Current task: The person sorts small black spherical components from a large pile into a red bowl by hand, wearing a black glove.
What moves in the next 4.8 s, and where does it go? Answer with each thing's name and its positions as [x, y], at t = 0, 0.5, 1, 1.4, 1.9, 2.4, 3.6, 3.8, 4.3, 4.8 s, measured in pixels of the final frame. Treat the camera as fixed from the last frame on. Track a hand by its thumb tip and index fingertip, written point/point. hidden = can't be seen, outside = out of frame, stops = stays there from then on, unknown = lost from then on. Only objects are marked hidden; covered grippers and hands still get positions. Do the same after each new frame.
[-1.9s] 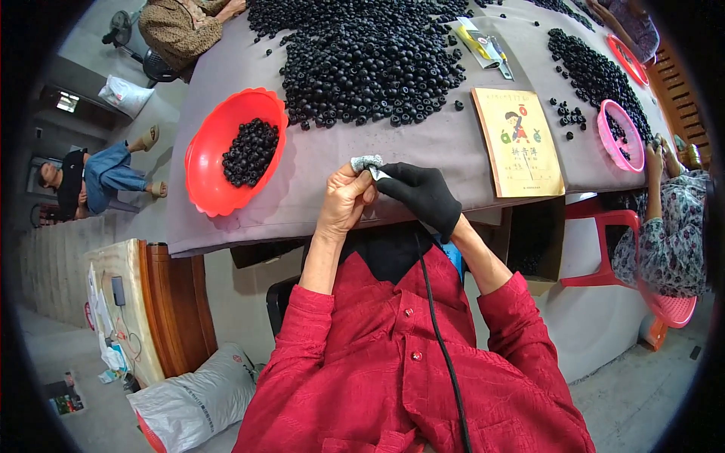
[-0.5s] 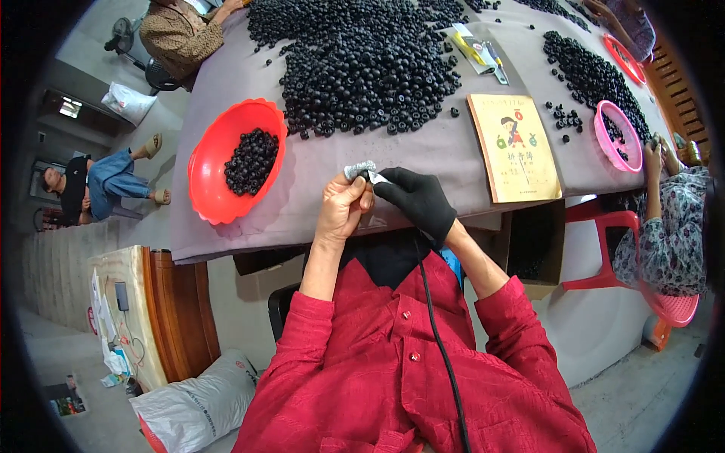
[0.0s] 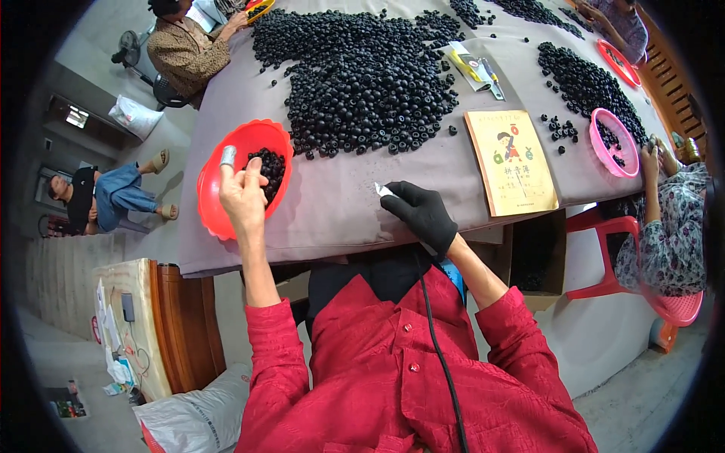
small blade tool with white wrapping: [383, 190] [402, 175] [401, 176] [402, 180] [387, 191] hidden [380, 196] stops
small black round component: hidden hidden [387, 167] [383, 194] [375, 186] [370, 188] stops
left hand: [259, 160]/[246, 149] [398, 153]/[387, 149] [383, 168]/[387, 166] [383, 193]/[390, 194] [371, 190]/[376, 180] [370, 190]/[376, 182] [371, 192]/[378, 188] stops
right hand: [386, 201]/[386, 189] [403, 184]/[398, 178] [402, 185]/[398, 180] [394, 190]/[396, 180] [390, 199]/[387, 187] unknown

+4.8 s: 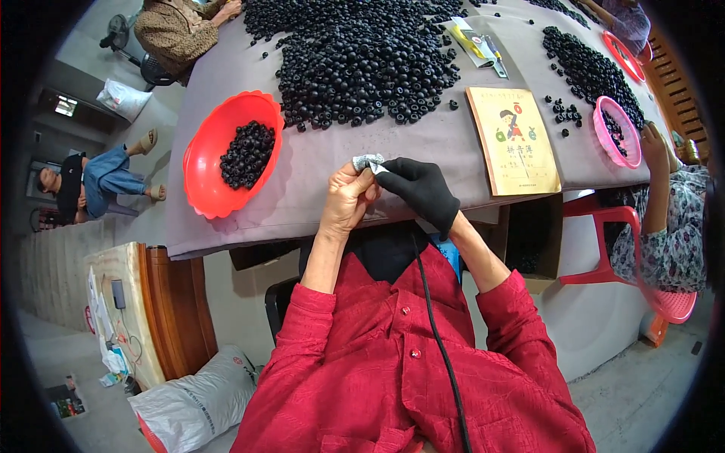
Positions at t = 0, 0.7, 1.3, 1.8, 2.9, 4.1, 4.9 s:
left hand: [370, 167]/[377, 160] [366, 167]/[375, 159] [363, 164]/[373, 158] [364, 165]/[373, 161] [364, 167]/[372, 159] [262, 130]/[253, 132] [361, 134]/[353, 127]

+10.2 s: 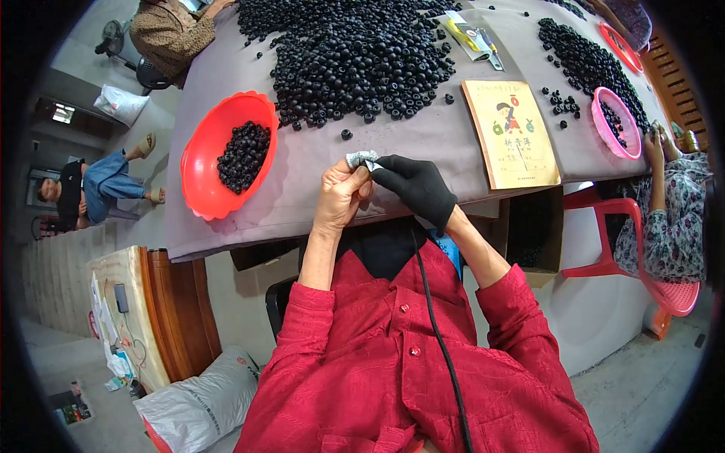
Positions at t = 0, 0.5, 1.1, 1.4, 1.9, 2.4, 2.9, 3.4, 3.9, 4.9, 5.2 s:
small blade tool with white wrapping: [373, 166] [372, 168] [371, 167] [373, 165] [378, 161] [377, 161] [381, 158] [384, 155] [381, 163] [373, 167] [373, 167]
small black round component: [346, 134] [346, 134] [346, 134] [346, 134] [346, 134] [343, 134] [362, 147] [372, 155] [362, 157] stops
left hand: [365, 166]/[372, 157] [361, 165]/[369, 155] [362, 164]/[370, 157] [368, 166]/[374, 160] [237, 140]/[230, 133] [353, 134]/[342, 133] [366, 153]/[358, 146] [374, 160]/[376, 152] [363, 161]/[368, 154] stops
right hand: [380, 175]/[376, 167] [380, 177]/[376, 167] [377, 176]/[374, 168] [382, 171]/[377, 166] [382, 168]/[381, 164] [383, 169]/[381, 165] [387, 166]/[382, 160] [389, 162]/[382, 158] [383, 172]/[377, 162] [379, 179]/[371, 163] [381, 181]/[369, 168]

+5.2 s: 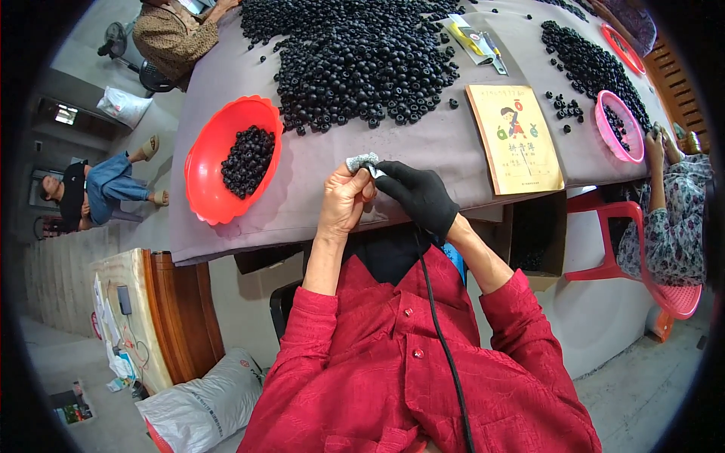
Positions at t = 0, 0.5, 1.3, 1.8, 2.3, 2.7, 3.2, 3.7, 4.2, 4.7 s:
small blade tool with white wrapping: [377, 172] [375, 171] [375, 172] [376, 170] [376, 174] [375, 175] [376, 172] [384, 167] [383, 167] [388, 161]
small black round component: [366, 165] [365, 167] [365, 168] [366, 168] [364, 166] [365, 168] [366, 168] [342, 165] hidden hidden
left hand: [364, 167]/[372, 160] [366, 168]/[373, 161] [368, 171]/[375, 162] [369, 172]/[376, 162] [364, 169]/[371, 159] [364, 170]/[371, 159] [366, 171]/[373, 160] [339, 164]/[344, 162] [283, 139]/[277, 147] [385, 124]/[368, 122]
right hand: [386, 186]/[374, 174] [383, 182]/[379, 169] [382, 180]/[377, 170] [383, 179]/[379, 172] [382, 183]/[376, 172] [383, 184]/[379, 174] [383, 181]/[379, 171] [388, 175]/[385, 168] stops

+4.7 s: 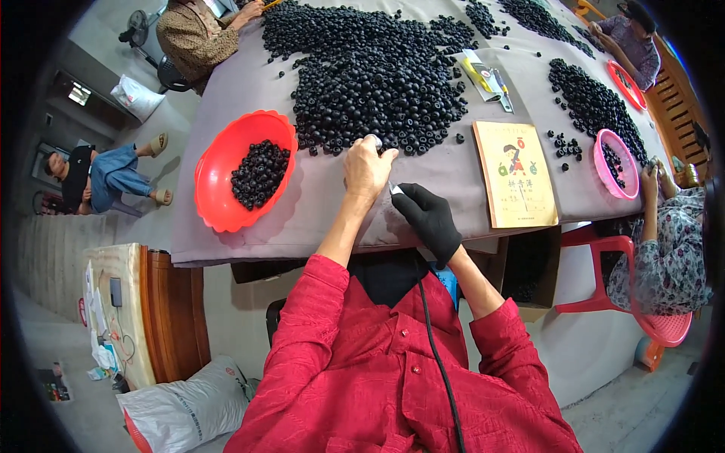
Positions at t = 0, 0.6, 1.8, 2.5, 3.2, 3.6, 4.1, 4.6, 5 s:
small blade tool with white wrapping: [395, 189] [398, 186] [392, 192] [392, 197] [384, 201] stops
small black round component: [381, 152] [375, 180] [381, 196] [373, 193] stops
left hand: [394, 153]/[378, 149] [373, 188]/[372, 177] [380, 198]/[385, 190] [370, 195]/[375, 189] [373, 196]/[379, 187] stops
right hand: [399, 199]/[395, 193] [400, 194]/[397, 189] [395, 200]/[391, 192] [395, 209]/[391, 195] [388, 212]/[384, 197] stops

